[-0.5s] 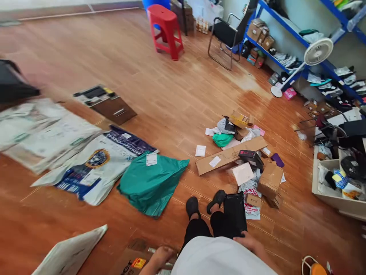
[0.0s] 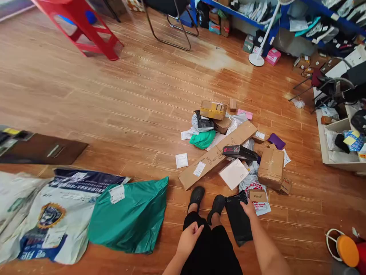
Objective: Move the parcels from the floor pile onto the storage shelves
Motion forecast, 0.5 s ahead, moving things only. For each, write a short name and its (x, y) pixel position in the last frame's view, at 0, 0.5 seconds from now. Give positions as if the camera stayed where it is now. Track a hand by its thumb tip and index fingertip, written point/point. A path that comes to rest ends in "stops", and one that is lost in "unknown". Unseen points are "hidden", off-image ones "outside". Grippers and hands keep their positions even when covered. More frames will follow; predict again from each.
left hand: (202, 227)/(195, 236) (213, 191)/(211, 191)
right hand: (241, 202)/(244, 200) (224, 180)/(227, 180)

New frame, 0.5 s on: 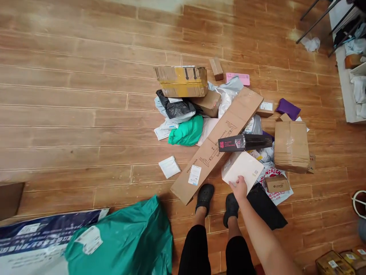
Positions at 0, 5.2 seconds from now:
right hand: (232, 181)/(236, 179) (260, 191)/(256, 190)

